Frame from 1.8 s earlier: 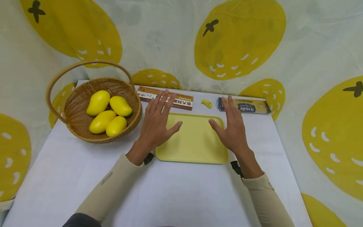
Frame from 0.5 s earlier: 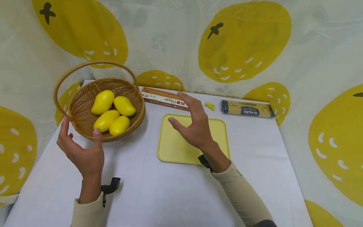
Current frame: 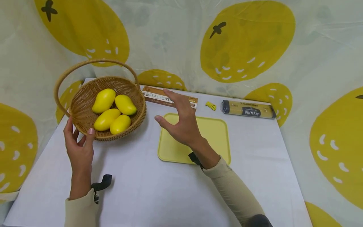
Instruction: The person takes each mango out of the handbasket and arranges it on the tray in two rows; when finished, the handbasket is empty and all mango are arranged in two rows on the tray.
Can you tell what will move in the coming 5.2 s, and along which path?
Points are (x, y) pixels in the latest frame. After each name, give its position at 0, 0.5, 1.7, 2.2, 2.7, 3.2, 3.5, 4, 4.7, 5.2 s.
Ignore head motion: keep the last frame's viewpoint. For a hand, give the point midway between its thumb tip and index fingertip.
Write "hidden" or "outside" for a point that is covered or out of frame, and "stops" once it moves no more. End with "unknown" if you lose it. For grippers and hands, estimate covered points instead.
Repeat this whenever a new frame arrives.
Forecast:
left hand: (84, 123) (87, 123) (90, 126) stops
right hand: (163, 105) (146, 104) (118, 101) (118, 99) (119, 101) (121, 103) (121, 103) (120, 99) (122, 100) (132, 102)

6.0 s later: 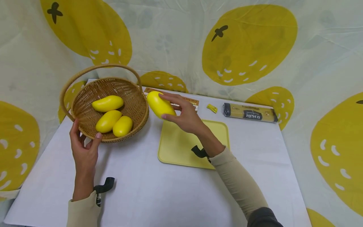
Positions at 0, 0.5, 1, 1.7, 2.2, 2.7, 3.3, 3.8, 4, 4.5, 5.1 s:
yellow mango: (161, 106) (171, 109) (176, 116) (176, 119) (177, 119) stops
right hand: (163, 105) (174, 110) (179, 115) (178, 119) (180, 119) (177, 112) (149, 108) (125, 110) (119, 113) (114, 122) (119, 124)

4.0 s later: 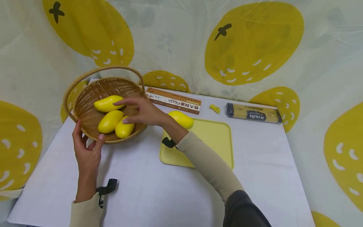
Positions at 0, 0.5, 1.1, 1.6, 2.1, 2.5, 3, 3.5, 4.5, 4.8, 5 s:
yellow mango: (125, 128) (125, 128) (125, 128) (125, 128) (124, 130) (124, 132) (121, 132) (115, 126) (120, 119) (128, 117) (138, 116)
right hand: (121, 114) (115, 122) (120, 124) (122, 126) (121, 128) (122, 131) (121, 133) (116, 127) (120, 118) (128, 115) (137, 115)

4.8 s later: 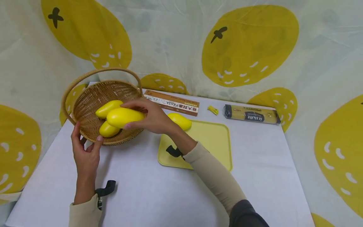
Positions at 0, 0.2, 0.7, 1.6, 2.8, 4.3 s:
yellow mango: (125, 118) (134, 117) (157, 118) (187, 123) (208, 127) (209, 128)
right hand: (125, 116) (134, 116) (158, 117) (189, 121) (210, 127) (207, 122)

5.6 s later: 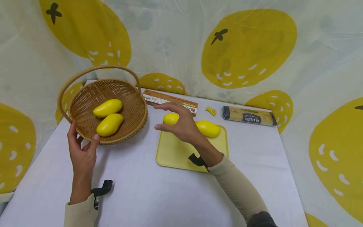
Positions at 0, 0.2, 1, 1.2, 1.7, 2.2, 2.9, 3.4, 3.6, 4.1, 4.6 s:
yellow mango: (110, 125) (110, 125) (110, 125) (110, 125) (110, 125) (108, 126) (107, 128) (108, 131) (108, 129) (109, 121) (112, 115)
right hand: (158, 117) (148, 115) (116, 113) (113, 112) (111, 117) (110, 123) (109, 128) (110, 131) (110, 130) (110, 120) (113, 115)

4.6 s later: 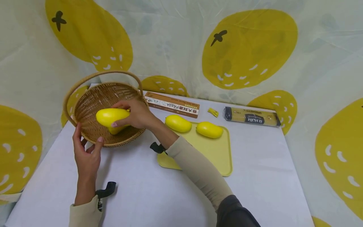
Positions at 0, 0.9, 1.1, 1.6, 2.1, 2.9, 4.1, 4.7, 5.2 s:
yellow mango: (113, 117) (128, 120) (134, 122) (149, 125) (161, 130) (169, 140) (169, 144) (163, 147) (163, 147)
right hand: (114, 117) (130, 119) (136, 120) (151, 123) (163, 129) (171, 140) (169, 140) (147, 126) (129, 120)

